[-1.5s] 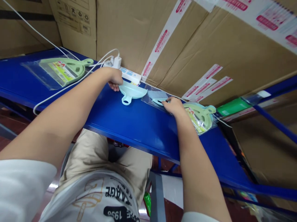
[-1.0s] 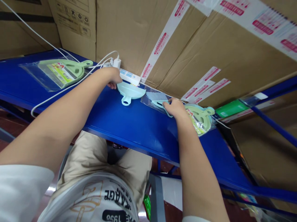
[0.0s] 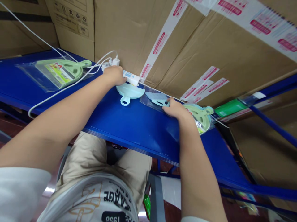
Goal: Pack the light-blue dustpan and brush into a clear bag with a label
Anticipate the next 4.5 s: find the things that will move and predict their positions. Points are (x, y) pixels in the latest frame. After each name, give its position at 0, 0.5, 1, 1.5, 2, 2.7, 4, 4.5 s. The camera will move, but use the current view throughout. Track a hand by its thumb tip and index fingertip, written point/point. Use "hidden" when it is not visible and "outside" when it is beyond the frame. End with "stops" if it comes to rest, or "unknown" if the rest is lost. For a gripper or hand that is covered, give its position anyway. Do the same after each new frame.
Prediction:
light-blue dustpan: (129, 93) (129, 93) (129, 91) (135, 86) (150, 85) (154, 83) (141, 91) (144, 85)
light-blue hand brush: (158, 100) (164, 89) (166, 86) (166, 84) (157, 77) (160, 74) (152, 81) (148, 86)
left hand: (126, 81)/(122, 75) (132, 68)/(131, 66) (121, 83)/(118, 73) (120, 77)/(124, 77) (138, 74)/(140, 71) (147, 74)/(144, 71) (143, 65)/(145, 69) (146, 85)/(147, 78)
right hand: (164, 108)/(164, 102) (171, 103)/(169, 97) (170, 101)/(170, 94) (168, 98)/(169, 94) (162, 94)/(162, 88) (166, 91)/(164, 84) (160, 97)/(157, 87) (159, 92)/(154, 89)

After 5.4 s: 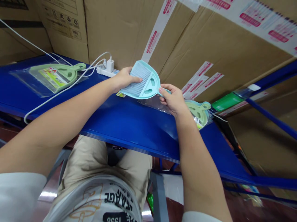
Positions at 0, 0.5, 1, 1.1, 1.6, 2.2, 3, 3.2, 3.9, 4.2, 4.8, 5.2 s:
light-blue dustpan: (141, 81) (141, 79) (130, 75) (127, 74) (127, 78) (138, 77) (141, 76) (141, 76) (141, 79) (144, 82) (146, 82) (150, 82)
light-blue hand brush: (145, 83) (145, 80) (133, 76) (130, 76) (130, 80) (141, 78) (144, 77) (144, 77) (144, 81) (147, 83) (149, 83) (153, 83)
clear plastic bag: (154, 102) (154, 102) (154, 102) (154, 102) (156, 100) (157, 95) (158, 92) (157, 92) (154, 92) (150, 89) (148, 86) (148, 84)
left hand: (142, 83)/(141, 74) (141, 79)/(141, 72) (131, 75)/(129, 67) (129, 76)/(126, 68) (130, 80)/(128, 74) (136, 79)/(136, 72) (137, 76)/(137, 69) (135, 75)/(136, 70) (135, 78)/(137, 74) (134, 75)/(132, 73) (131, 78)/(132, 74) (135, 78)/(133, 77)
right hand: (153, 87)/(157, 88) (158, 85)/(162, 82) (168, 90)/(172, 86) (167, 93)/(171, 89) (164, 96)/(169, 94) (169, 91)/(172, 83) (167, 83)/(172, 79) (169, 82)/(173, 80) (160, 87)/(163, 91) (164, 87)/(166, 91) (166, 86)/(169, 90) (172, 87)/(173, 90)

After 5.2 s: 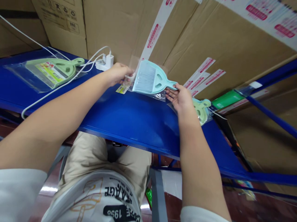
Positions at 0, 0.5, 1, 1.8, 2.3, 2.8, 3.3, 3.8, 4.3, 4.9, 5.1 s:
light-blue dustpan: (150, 79) (157, 86) (155, 89) (150, 98) (152, 95) (151, 97) stops
light-blue hand brush: (153, 80) (159, 87) (157, 89) (154, 97) (155, 95) (154, 97) stops
clear plastic bag: (148, 80) (152, 89) (151, 91) (147, 100) (149, 97) (149, 99) stops
yellow paper label: (123, 88) (123, 88) (124, 91) (128, 85) (129, 86) (127, 87) (123, 88) stops
left hand: (135, 75)/(133, 73) (129, 87)/(127, 84) (126, 94)/(129, 87) (122, 92)/(127, 86) (123, 92)/(128, 83) (122, 92)/(127, 82) (128, 85)/(126, 75) (139, 77)/(138, 84) (144, 87)/(151, 72) (153, 99)/(164, 92) unknown
right hand: (172, 83)/(173, 87) (175, 84)/(177, 89) (174, 85)/(175, 89) (169, 92)/(171, 92) (171, 92)/(173, 92) (170, 96)/(167, 95) (173, 96)/(174, 96) (171, 92)/(171, 91) (166, 86)/(166, 89) (128, 96)/(146, 105) unknown

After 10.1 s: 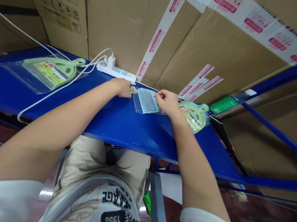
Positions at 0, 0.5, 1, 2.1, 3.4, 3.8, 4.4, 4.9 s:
clear plastic bag: (147, 103) (147, 103) (147, 103) (147, 103) (140, 100) (139, 102) (141, 105) (142, 104)
yellow paper label: (132, 90) (132, 90) (132, 90) (129, 89) (134, 85) (136, 86) (133, 95) (133, 97)
right hand: (154, 95)/(155, 100) (148, 96)/(148, 100) (153, 93)/(150, 94) (149, 98)/(149, 101) (139, 102)/(143, 95) (144, 103)/(144, 97) (145, 100)/(144, 96) (142, 97)/(145, 95)

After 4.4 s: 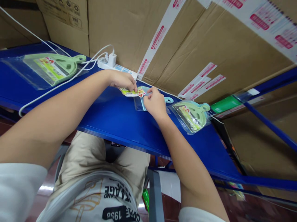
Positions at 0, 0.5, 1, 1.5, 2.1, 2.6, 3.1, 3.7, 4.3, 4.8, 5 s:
light-blue dustpan: (146, 99) (146, 99) (146, 99) (146, 99) (146, 99) (146, 99) (152, 100) stops
clear plastic bag: (142, 102) (143, 102) (142, 103) (143, 103) (143, 102) (144, 102) (148, 102) stops
yellow paper label: (133, 93) (133, 94) (140, 95) (142, 95) (143, 101) (147, 101) stops
left hand: (131, 93)/(138, 93) (134, 94)/(141, 95) (140, 97)/(145, 94) (142, 99)/(145, 90) (142, 99)/(143, 86) (147, 97)/(143, 88) (142, 98)/(143, 88) (141, 95)/(144, 87) (140, 94)/(142, 87) (142, 93)/(140, 86) (142, 93)/(140, 86)
right hand: (146, 98)/(144, 94) (143, 95)/(146, 93) (142, 94)/(147, 93) (142, 94)/(148, 92) (140, 93)/(147, 92) (144, 92)/(147, 92) (162, 97)/(163, 99) (162, 98)/(159, 100) stops

